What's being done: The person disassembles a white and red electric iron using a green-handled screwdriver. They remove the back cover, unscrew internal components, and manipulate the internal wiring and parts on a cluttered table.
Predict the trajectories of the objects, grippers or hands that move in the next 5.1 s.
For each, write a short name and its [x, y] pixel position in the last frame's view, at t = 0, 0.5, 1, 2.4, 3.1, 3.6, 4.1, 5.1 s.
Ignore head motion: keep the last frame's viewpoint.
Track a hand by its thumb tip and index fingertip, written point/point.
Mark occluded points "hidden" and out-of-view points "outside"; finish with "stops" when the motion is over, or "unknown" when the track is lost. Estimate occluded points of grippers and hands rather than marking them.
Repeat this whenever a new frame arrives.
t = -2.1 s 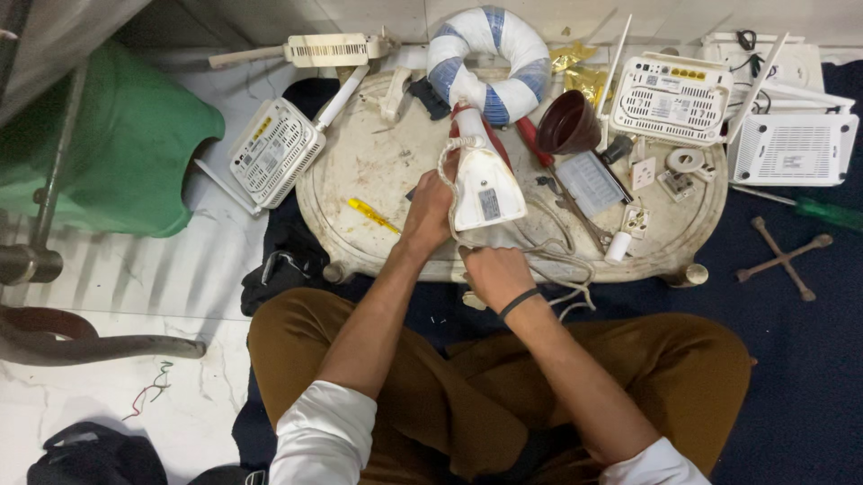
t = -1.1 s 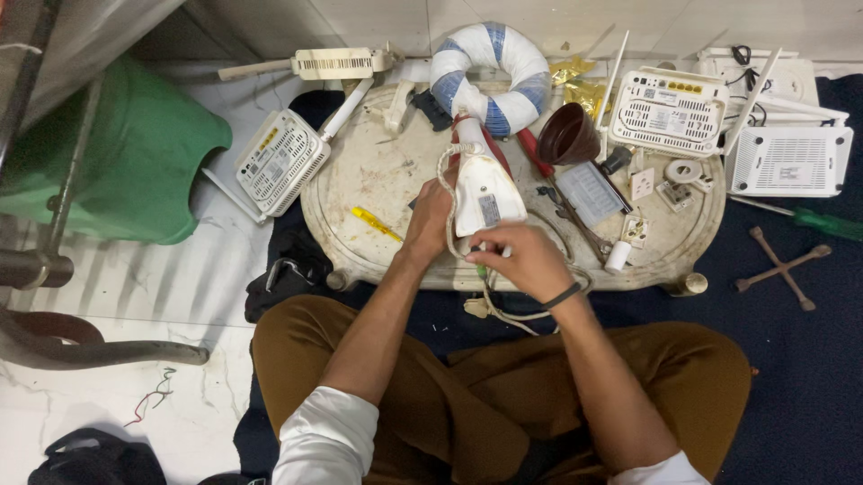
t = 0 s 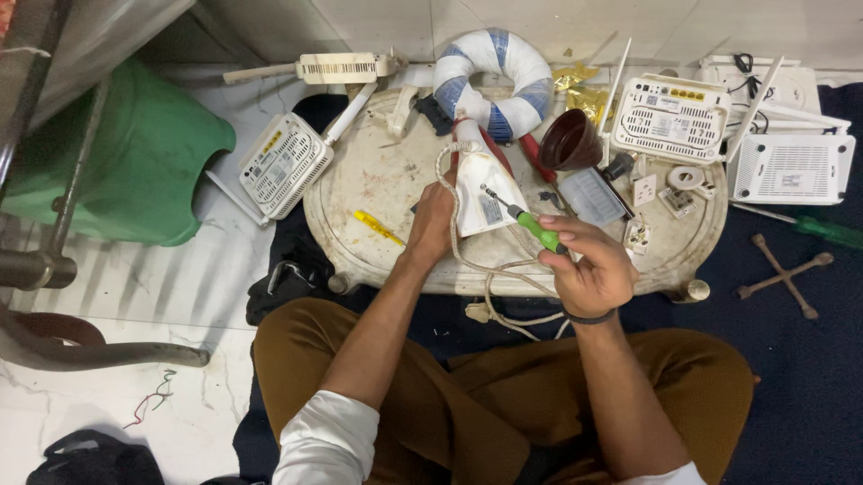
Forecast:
white and red iron body: [477, 168] [477, 168] [477, 168] [495, 201] [493, 205] [481, 204] stops
green-handled screwdriver: [529, 222] [522, 222] [521, 222] [601, 201] [575, 200] [546, 201] [527, 205] [523, 205]
white iron back cover: [489, 201] [489, 200] [489, 199] [501, 250] [488, 259] [478, 261] stops
left hand: [469, 198]/[470, 162] [473, 198]/[466, 156] [472, 200]/[466, 159] [463, 235]/[485, 204] [459, 237]/[482, 215] [447, 217]/[465, 200] [464, 194]/[466, 182] [422, 193]/[420, 194]
right hand: [539, 256]/[566, 234] [528, 257]/[554, 237] [528, 257]/[555, 237] [623, 224]/[653, 217] [599, 219]/[624, 212] [574, 214]/[592, 206] [555, 217]/[570, 208] [561, 208]/[563, 203]

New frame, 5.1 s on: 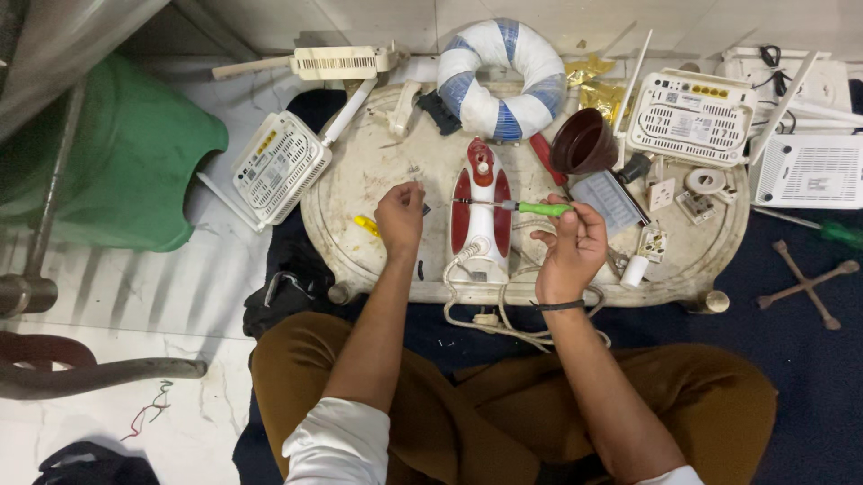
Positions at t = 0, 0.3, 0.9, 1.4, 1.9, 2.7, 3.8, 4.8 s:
white and red iron body: [481, 207] [481, 207] [481, 207] [483, 206] [484, 226] [485, 235] stops
green-handled screwdriver: [526, 207] [525, 207] [561, 198] [567, 206] [579, 226] [579, 213] [598, 224] [557, 234]
left hand: [418, 187]/[415, 187] [417, 183]/[409, 173] [461, 186]/[473, 198] [493, 229]/[488, 190] [470, 244]/[477, 195] [467, 234]/[476, 186] [508, 235]/[502, 217] [495, 228]/[498, 219]
right hand: [568, 213]/[570, 205] [568, 212]/[570, 204] [607, 209]/[595, 202] [618, 205]/[604, 200] [619, 203]/[601, 197] [560, 202]/[550, 195] [571, 196]/[560, 191] [529, 237]/[534, 210]

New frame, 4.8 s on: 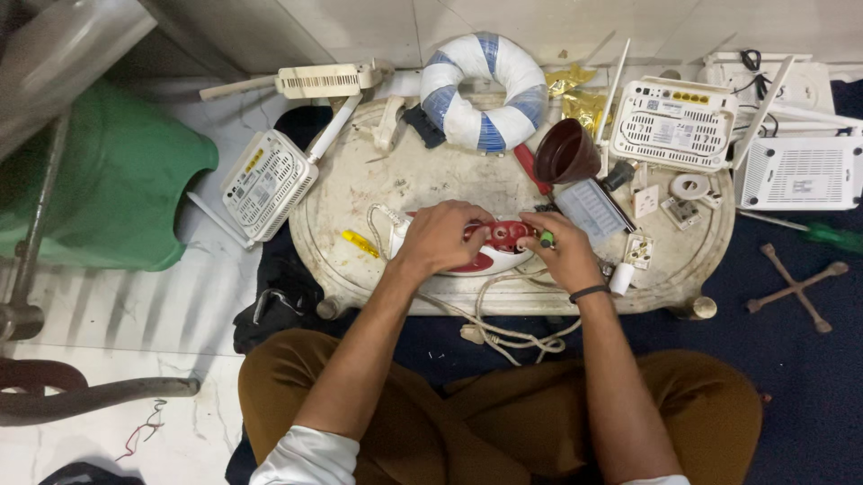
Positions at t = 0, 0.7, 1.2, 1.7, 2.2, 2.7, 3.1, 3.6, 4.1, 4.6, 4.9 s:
white and red iron body: [469, 244] [470, 239] [460, 227] [469, 236] [469, 215] [455, 190] [434, 172] [426, 164] [412, 158] [404, 172] [391, 178]
green-handled screwdriver: [546, 238] [542, 236] [539, 233] [536, 232] [577, 211] [557, 215] [553, 217] [536, 223] [516, 233] [501, 239] [506, 237]
grey iron soleplate: hidden hidden hidden hidden [492, 250] [492, 250] [492, 250] [492, 250] [472, 232] [482, 235] [490, 236]
left hand: [484, 234]/[487, 225] [472, 229]/[493, 202] [481, 259]/[475, 248] [468, 234]/[472, 203] [452, 215]/[442, 192] [427, 186]/[411, 162] [405, 170]/[391, 155] [398, 167]/[388, 155] [386, 163]/[380, 151] [382, 181]/[384, 178] [366, 197]/[373, 184]
right hand: [519, 242]/[523, 216] [519, 233]/[525, 212] [515, 234]/[524, 215] [513, 239]/[522, 207] [559, 196]/[556, 185] [542, 204]/[538, 194] [534, 207]/[532, 197] [515, 216]/[514, 205] [494, 233]/[498, 213] [480, 248]/[489, 218] [482, 247]/[493, 217]

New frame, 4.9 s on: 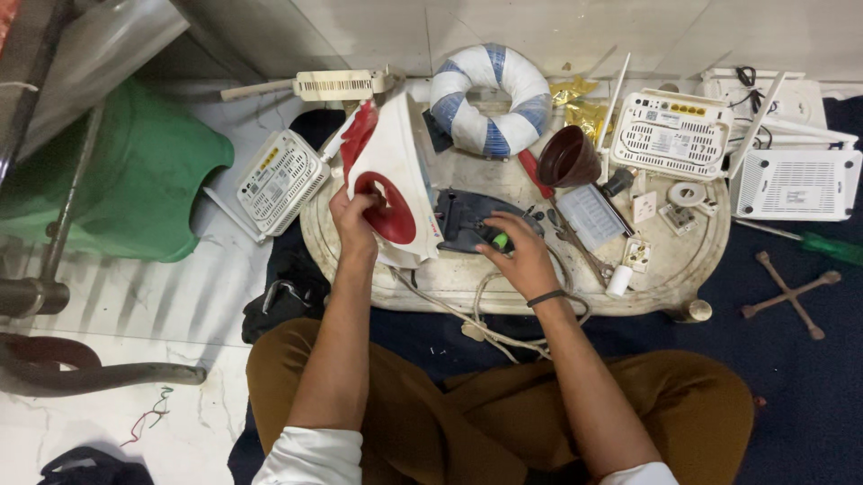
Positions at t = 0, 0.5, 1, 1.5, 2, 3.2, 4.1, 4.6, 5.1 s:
white and red iron body: [392, 182] [386, 185] [380, 181] [375, 175] [364, 174] [376, 149] [363, 150] [355, 159] [360, 179]
green-handled screwdriver: [500, 240] [503, 231] [505, 234] [506, 243] hidden hidden [411, 263] [525, 230] [529, 191]
white iron back cover: hidden hidden hidden hidden [422, 248] [422, 248] [402, 240] [466, 224] [497, 171]
grey iron soleplate: [480, 221] [481, 221] [475, 225] [475, 231] [476, 236] [474, 235] [448, 238] stops
left hand: [369, 199]/[376, 188] [364, 206]/[375, 195] [356, 203]/[366, 199] [354, 195]/[363, 191] [351, 200]/[348, 176] [376, 187]/[363, 155] [366, 176]/[351, 157] [353, 186]/[340, 162] [354, 207]/[349, 187]
right hand: [477, 248]/[488, 221] [477, 257]/[493, 202] [482, 263]/[500, 194] [487, 270]/[496, 202] [486, 275]/[496, 206] [482, 273]/[499, 208] [402, 253]/[414, 250] [491, 221]/[494, 215] [511, 175]/[520, 171]

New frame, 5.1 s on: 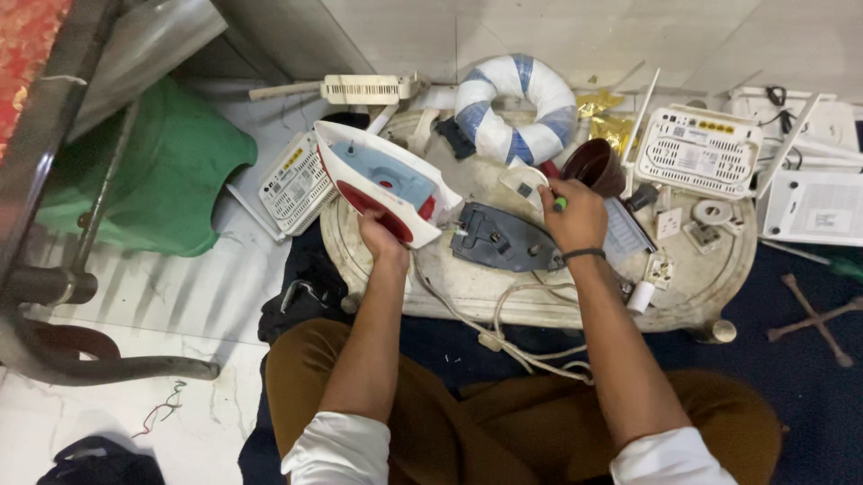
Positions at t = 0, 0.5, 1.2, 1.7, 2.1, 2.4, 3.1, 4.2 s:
green-handled screwdriver: [558, 203] [556, 214] [557, 245] [550, 249] [547, 244] [546, 245] [548, 250] [567, 234]
white iron back cover: [526, 182] [527, 190] [517, 204] stops
grey iron soleplate: [504, 240] [504, 240] [494, 250] [498, 246] [495, 239] [496, 241] [496, 241] [497, 261]
left hand: [379, 212]/[373, 192] [380, 210]/[383, 202] [384, 207]/[370, 203] [392, 213]/[371, 196] [387, 212]/[358, 194] [380, 197]/[341, 210] [466, 257]/[441, 258] [465, 268]/[442, 253]
right hand: [540, 187]/[549, 183] [540, 208]/[544, 201] [537, 241]/[550, 216] [529, 247]/[541, 223] [528, 241]/[537, 223] [529, 244]/[537, 225] [525, 251]/[530, 227] [548, 232]/[544, 210]

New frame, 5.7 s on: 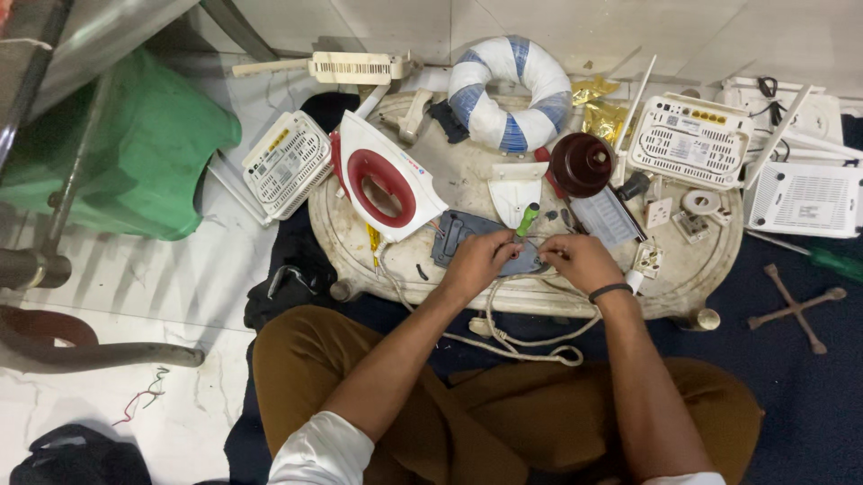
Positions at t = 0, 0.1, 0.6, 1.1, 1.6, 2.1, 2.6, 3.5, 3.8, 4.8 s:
green-handled screwdriver: [526, 222] [525, 222] [522, 223] [521, 221] [521, 220] [523, 220] [517, 217] [504, 207] [484, 192] [461, 175]
left hand: [518, 248]/[517, 242] [519, 247]/[516, 244] [519, 249]/[514, 244] [519, 246]/[514, 244] [520, 248]/[512, 247] [519, 249]/[511, 249] [515, 245]/[508, 244] [507, 232]/[504, 225] [491, 219]/[489, 220] [476, 205]/[474, 195]
right hand: [544, 258]/[542, 253] [544, 261]/[542, 255] [544, 261]/[546, 256] [545, 263]/[547, 258] [547, 267]/[547, 260] [542, 265]/[550, 261] [543, 273]/[544, 264] [544, 252]/[547, 243] [521, 234]/[525, 228] [499, 220]/[496, 211]

